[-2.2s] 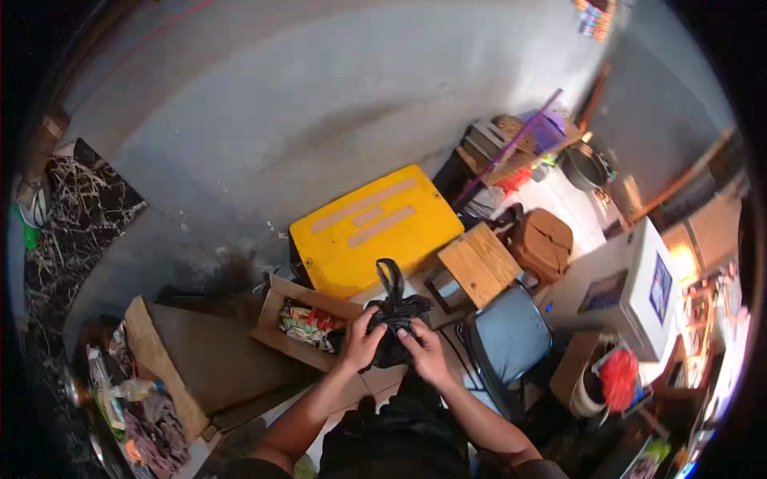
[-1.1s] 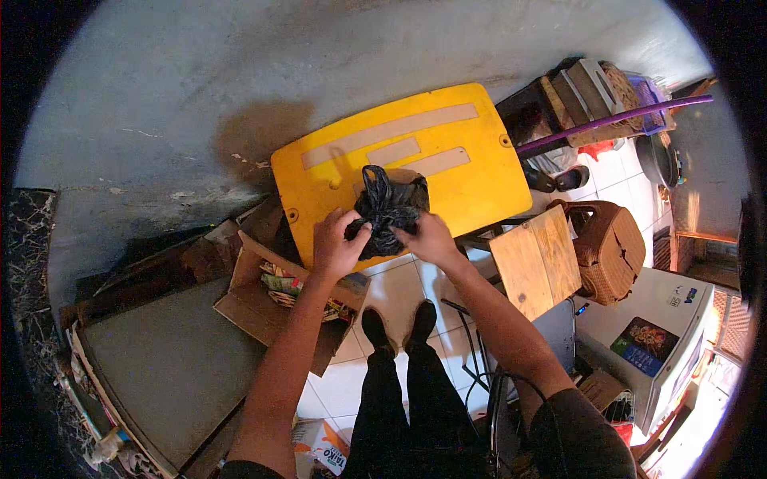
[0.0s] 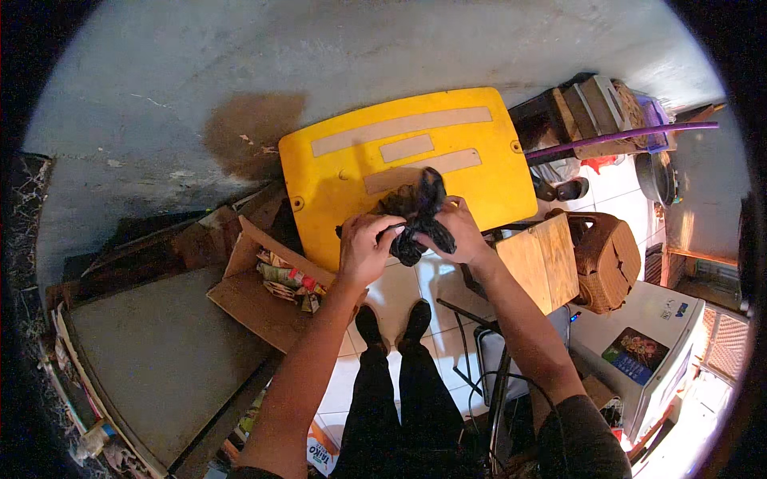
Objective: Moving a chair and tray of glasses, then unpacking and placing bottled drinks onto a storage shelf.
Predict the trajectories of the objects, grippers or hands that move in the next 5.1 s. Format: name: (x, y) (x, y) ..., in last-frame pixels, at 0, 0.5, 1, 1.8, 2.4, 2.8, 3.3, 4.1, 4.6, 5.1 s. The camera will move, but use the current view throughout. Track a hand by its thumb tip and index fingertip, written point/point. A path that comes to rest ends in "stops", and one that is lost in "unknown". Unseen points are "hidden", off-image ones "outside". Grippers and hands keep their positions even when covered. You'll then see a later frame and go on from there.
left hand: (397, 229)/(396, 223) (398, 222)/(392, 209) (401, 216)/(399, 201) (408, 222)/(403, 211) (412, 220)/(397, 201) (401, 223)/(397, 211) (399, 221)/(397, 215) (403, 196)/(395, 203) (409, 217)/(407, 200) (401, 213)/(404, 205)
right hand: (420, 234)/(419, 216) (420, 218)/(418, 211) (421, 218)/(415, 209) (426, 216)/(416, 207) (412, 214)/(423, 204) (420, 214)/(427, 199) (419, 222)/(420, 209) (408, 221)/(412, 205) (421, 214)/(433, 191) (426, 204)/(423, 206)

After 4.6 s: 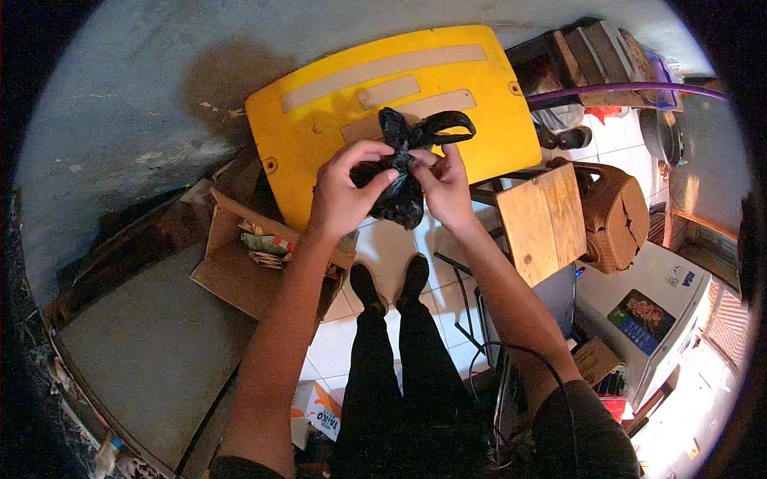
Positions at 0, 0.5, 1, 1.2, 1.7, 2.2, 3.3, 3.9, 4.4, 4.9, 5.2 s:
left hand: (394, 169)/(390, 150) (385, 165)/(388, 156) (385, 163)/(374, 161) (375, 170)/(369, 161) (381, 162)/(378, 154) (388, 168)/(384, 156) (385, 173)/(377, 166) (386, 178)/(378, 168) (387, 182)/(374, 166) (390, 206)/(382, 195) (396, 209)/(382, 186)
right hand: (410, 165)/(423, 137) (414, 154)/(411, 155) (406, 162)/(411, 158) (408, 163)/(412, 157) (402, 163)/(403, 160) (403, 162)/(406, 168) (405, 172)/(403, 166) (402, 180)/(403, 175) (403, 172)/(408, 164) (419, 201)/(401, 186) (422, 195)/(413, 178)

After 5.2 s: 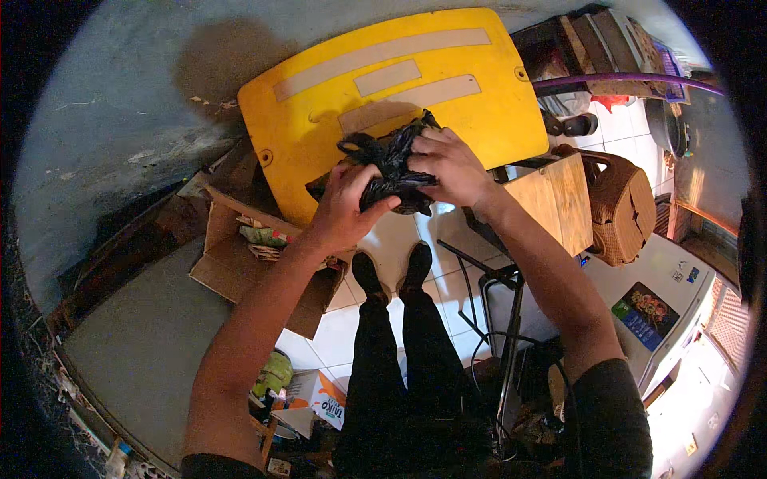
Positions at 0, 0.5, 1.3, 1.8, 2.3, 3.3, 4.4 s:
black plastic bag: (389, 168) (393, 166) (382, 171) (383, 186) (404, 183) (360, 144) (351, 169)
clear plastic bag of bottles: hidden hidden hidden (390, 170) (395, 166) (333, 172) (365, 234)
left hand: (395, 203)/(380, 179) (412, 217)/(392, 206) (354, 191)/(337, 179) (360, 201)/(362, 176) (375, 171)/(380, 158) (318, 147)/(325, 154) (343, 240)/(322, 235)
right hand: (424, 186)/(414, 169) (439, 164)/(428, 155) (430, 194)/(439, 171) (410, 227)/(413, 206) (411, 223)/(417, 201) (386, 232)/(369, 216) (489, 165)/(444, 144)

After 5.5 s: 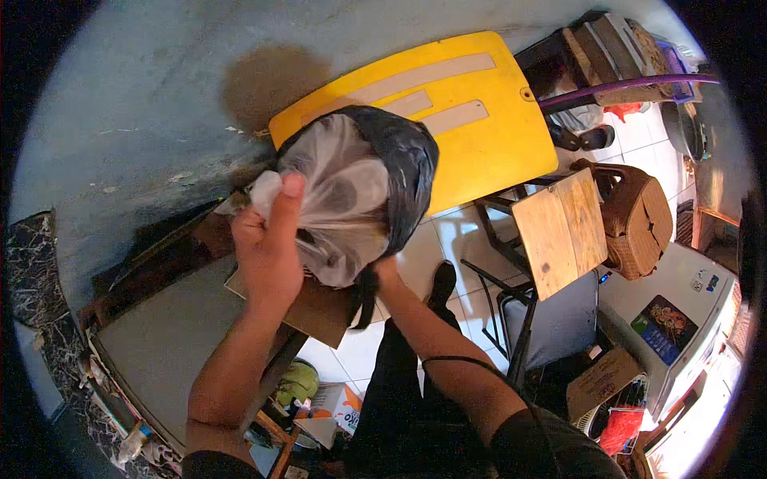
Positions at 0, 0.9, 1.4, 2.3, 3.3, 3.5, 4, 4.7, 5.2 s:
black plastic bag: (395, 168) (364, 118) stops
clear plastic bag of bottles: (332, 201) (322, 192) (314, 195) stops
left hand: (239, 207)/(252, 227) (325, 208)/(314, 195) (298, 203)/(286, 188) (309, 205)/(308, 198) (312, 205)/(304, 199) (312, 208)/(304, 204) stops
right hand: (331, 251)/(327, 242) (352, 205)/(352, 180) (336, 195)/(342, 179) (334, 195)/(337, 190) (329, 193)/(327, 186) (326, 195)/(322, 188) (327, 192)/(328, 187) (331, 197)/(330, 188) (326, 200)/(326, 195)

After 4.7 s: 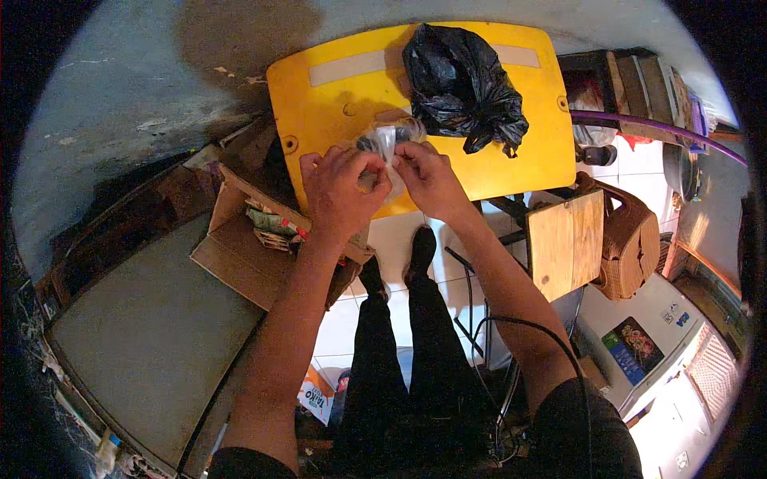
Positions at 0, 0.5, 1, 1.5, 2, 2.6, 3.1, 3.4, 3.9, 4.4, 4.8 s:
left hand: (377, 173)/(373, 166) (377, 175)/(370, 165) (372, 175)/(370, 167) (374, 171)/(366, 166) (360, 168)/(356, 160) (367, 164)/(362, 143) (372, 163)/(368, 159) (376, 166)/(369, 163) (363, 169)/(361, 165) (355, 172)/(348, 173) (366, 186)/(358, 186)
right hand: (395, 162)/(395, 152) (394, 166)/(397, 160) (397, 169)/(395, 160) (390, 165)/(392, 161) (386, 171)/(392, 162) (390, 165)/(392, 156) (392, 163)/(393, 159) (393, 170)/(394, 162) (386, 159)/(395, 151) (383, 180)/(380, 170) (387, 204)/(384, 198)

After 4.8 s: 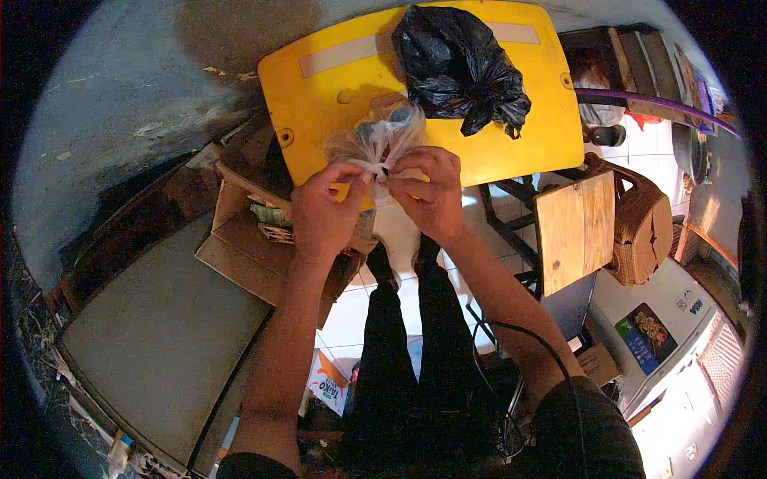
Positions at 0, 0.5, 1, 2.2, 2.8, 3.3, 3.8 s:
left hand: (364, 175)/(356, 175) (369, 179)/(357, 182) (372, 184)/(363, 190) (369, 172)/(361, 166) (368, 168)/(359, 167) (366, 158)/(362, 163) (371, 163)/(366, 163)
right hand: (388, 192)/(384, 186) (391, 199)/(380, 192) (390, 209)/(381, 204) (383, 167)/(385, 156) (386, 167)/(389, 158) (388, 162)/(389, 154) (389, 160)/(391, 153)

